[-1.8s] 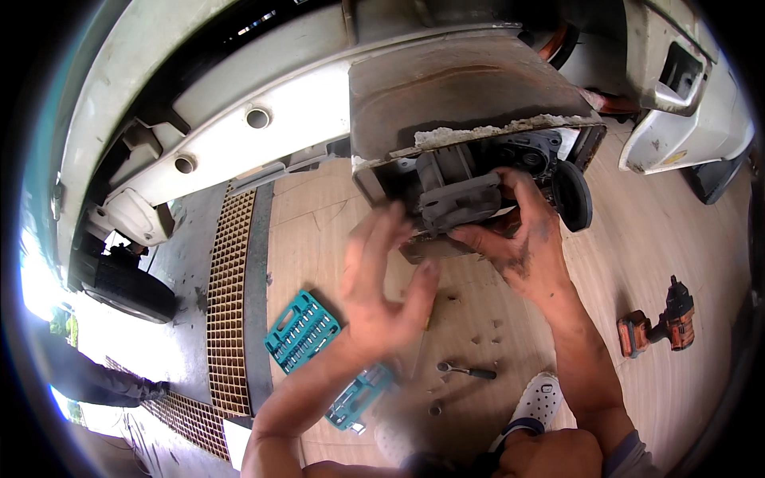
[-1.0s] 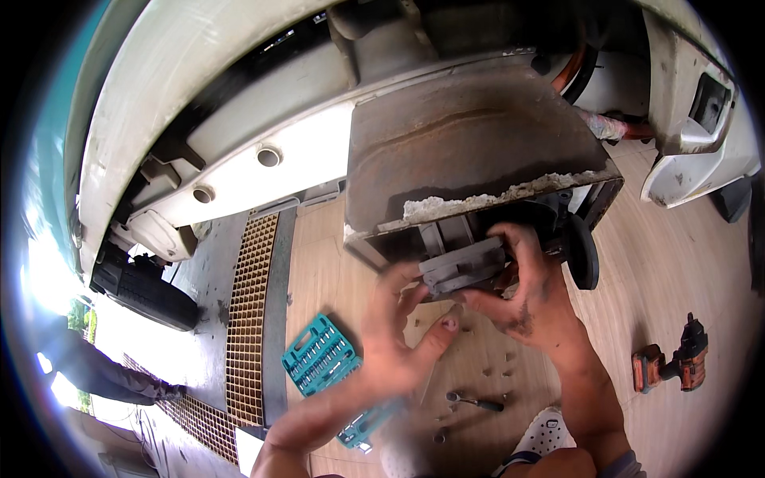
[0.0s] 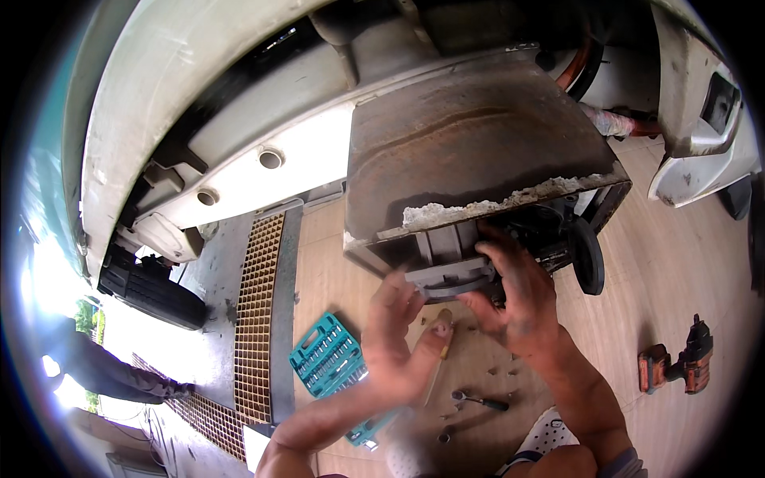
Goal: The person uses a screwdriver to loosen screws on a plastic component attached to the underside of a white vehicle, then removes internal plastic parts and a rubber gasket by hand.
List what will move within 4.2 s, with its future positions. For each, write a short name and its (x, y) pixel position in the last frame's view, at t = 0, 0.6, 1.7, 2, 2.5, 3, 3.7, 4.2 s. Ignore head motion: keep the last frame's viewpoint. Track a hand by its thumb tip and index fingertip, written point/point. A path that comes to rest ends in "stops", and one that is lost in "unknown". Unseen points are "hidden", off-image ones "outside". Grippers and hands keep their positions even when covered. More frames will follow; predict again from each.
grey plastic charging socket: (451, 275) (433, 271) (422, 268) (428, 269) (441, 261) (454, 257) (455, 251) (451, 241)
left hand: (436, 323)/(392, 269) (427, 311)/(378, 262) (393, 285)/(391, 256) (386, 278)/(396, 262) (389, 271)/(395, 258) (414, 257)/(413, 248) (413, 274)/(420, 257) (358, 268)/(334, 236)
right hand: (466, 289)/(481, 239) (466, 295)/(488, 240) (453, 290)/(492, 210) (460, 294)/(472, 228) (440, 298)/(473, 229) (430, 281)/(491, 216) (434, 278)/(499, 211) (441, 268)/(502, 209)

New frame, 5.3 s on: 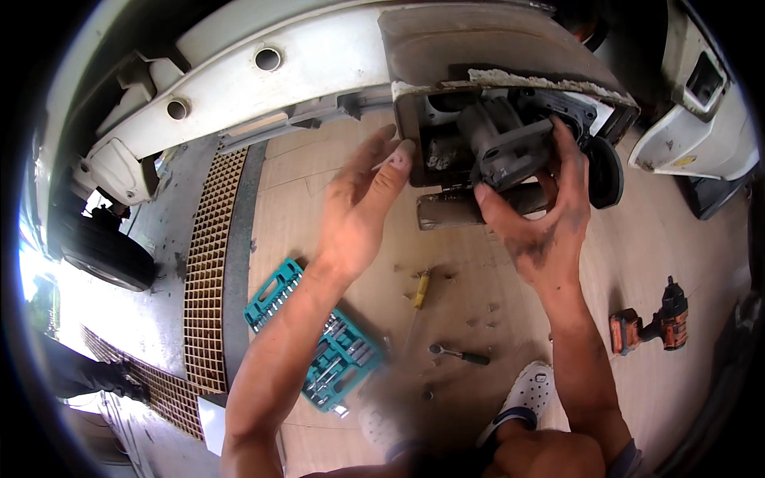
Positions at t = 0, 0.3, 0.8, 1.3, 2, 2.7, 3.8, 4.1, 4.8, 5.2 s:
grey plastic charging socket: (510, 152) (502, 160) (493, 153) stops
round black socket cap: (604, 172) (604, 172) (604, 172) (604, 172) (587, 148) (598, 141) (582, 148) (580, 135) (565, 170) (549, 178)
left hand: (401, 153)/(388, 132) (402, 142)/(393, 129) (378, 133)/(401, 123) (407, 183)/(420, 180) (430, 218)/(427, 214) (426, 225)/(423, 224) (440, 208)/(426, 205) (468, 283)/(451, 234) (561, 223)/(515, 147) (553, 185)/(523, 130)
right hand: (492, 188)/(555, 121) (486, 196)/(554, 125) (510, 204)/(565, 123) (589, 162)/(595, 96) (591, 142)/(588, 105) (582, 136)/(599, 120) (573, 146)/(593, 133) (579, 137)/(596, 130) (575, 173)/(586, 131) (563, 197)/(593, 135)

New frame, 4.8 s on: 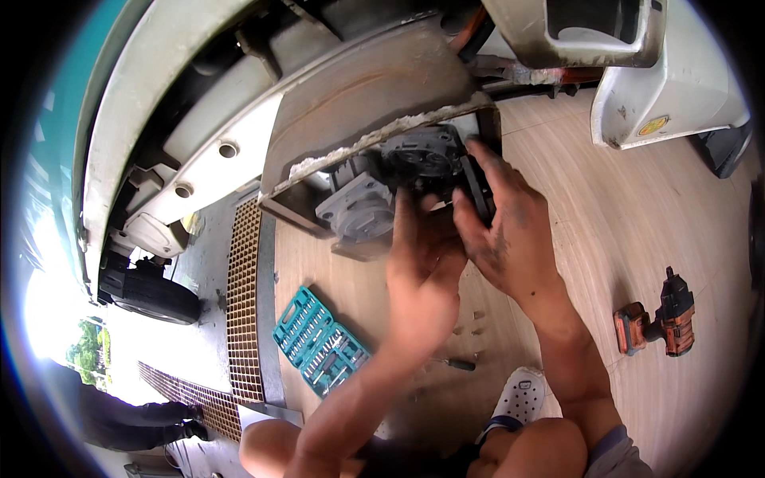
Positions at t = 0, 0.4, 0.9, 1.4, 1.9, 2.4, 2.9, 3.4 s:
round black socket cap: (476, 188) (458, 201) (449, 192) (434, 197) (421, 198) (397, 199) (400, 206) (432, 207)
left hand: (453, 252)/(405, 185) (412, 226)/(390, 175) (405, 193)/(403, 206) (422, 193)/(424, 197) (401, 195)/(407, 193) (396, 186)/(403, 181) (389, 184)/(402, 190) (212, 181)/(247, 177)
right hand: (467, 196)/(474, 145) (453, 226)/(476, 150) (450, 226)/(471, 143) (401, 234)/(469, 152) (422, 223)/(461, 145) (405, 232)/(451, 156) (437, 232)/(473, 161) (487, 105)/(451, 121)

